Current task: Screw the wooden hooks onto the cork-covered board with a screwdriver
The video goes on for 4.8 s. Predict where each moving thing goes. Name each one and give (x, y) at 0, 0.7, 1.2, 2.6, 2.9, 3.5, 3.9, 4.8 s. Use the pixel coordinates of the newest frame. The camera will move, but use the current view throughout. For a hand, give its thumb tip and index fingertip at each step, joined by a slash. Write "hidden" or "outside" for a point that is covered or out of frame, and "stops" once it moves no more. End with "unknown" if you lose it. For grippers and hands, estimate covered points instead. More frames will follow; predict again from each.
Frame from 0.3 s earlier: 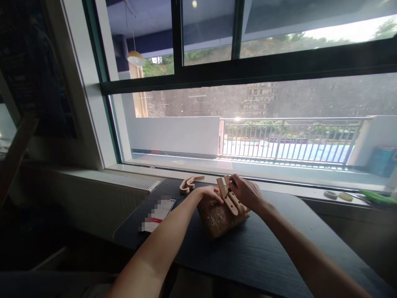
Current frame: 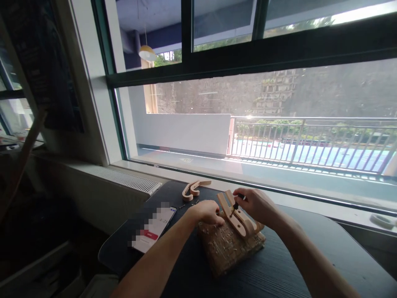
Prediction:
cork-covered board with wooden hooks: (231, 238) (234, 219) stops
small black screwdriver: (236, 204) (234, 191) stops
left hand: (223, 223)/(219, 221) (236, 199)/(236, 201) (234, 199)/(233, 205) (235, 199)/(233, 205) (235, 199)/(236, 204) stops
right hand: (236, 195)/(233, 196) (231, 187)/(231, 191) (232, 188)/(231, 190) (232, 187)/(232, 188) (234, 185)/(229, 185) (233, 185)/(230, 186) stops

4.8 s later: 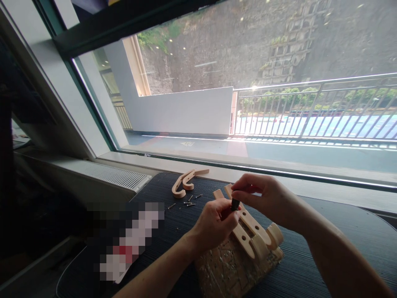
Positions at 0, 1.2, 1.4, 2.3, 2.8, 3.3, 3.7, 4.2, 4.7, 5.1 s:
left hand: (239, 213)/(241, 218) (235, 212)/(238, 219) (240, 212)/(240, 217) (238, 212)/(235, 220) (237, 212)/(238, 219) (236, 212)/(233, 220) (238, 212)/(234, 220) (237, 212)/(238, 219) (237, 213)/(234, 220) (238, 213)/(239, 217)
right hand: (233, 194)/(232, 194) (233, 192)/(224, 190) (232, 193)/(226, 190) (229, 194)/(235, 195) (233, 194)/(228, 193) (232, 197)/(223, 191) (230, 194)/(229, 193) (234, 193)/(225, 192) stops

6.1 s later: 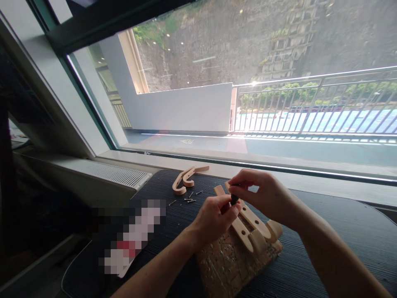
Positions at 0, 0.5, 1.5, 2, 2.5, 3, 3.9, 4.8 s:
small black screwdriver: (234, 196) (233, 195) (235, 198) (232, 195) (235, 194) (235, 196) (258, 186) (226, 197)
left hand: (239, 206)/(231, 217) (239, 206)/(234, 217) (240, 208)/(238, 215) (239, 208)/(236, 217) (238, 208)/(235, 220) (236, 208)/(236, 220) (224, 199)/(225, 198) (228, 226)/(233, 214)
right hand: (231, 188)/(229, 189) (235, 189)/(228, 187) (232, 190)/(230, 190) (233, 190)/(226, 188) (236, 189)/(229, 183) (232, 188)/(235, 188) (242, 189)/(243, 191) (222, 198)/(228, 199)

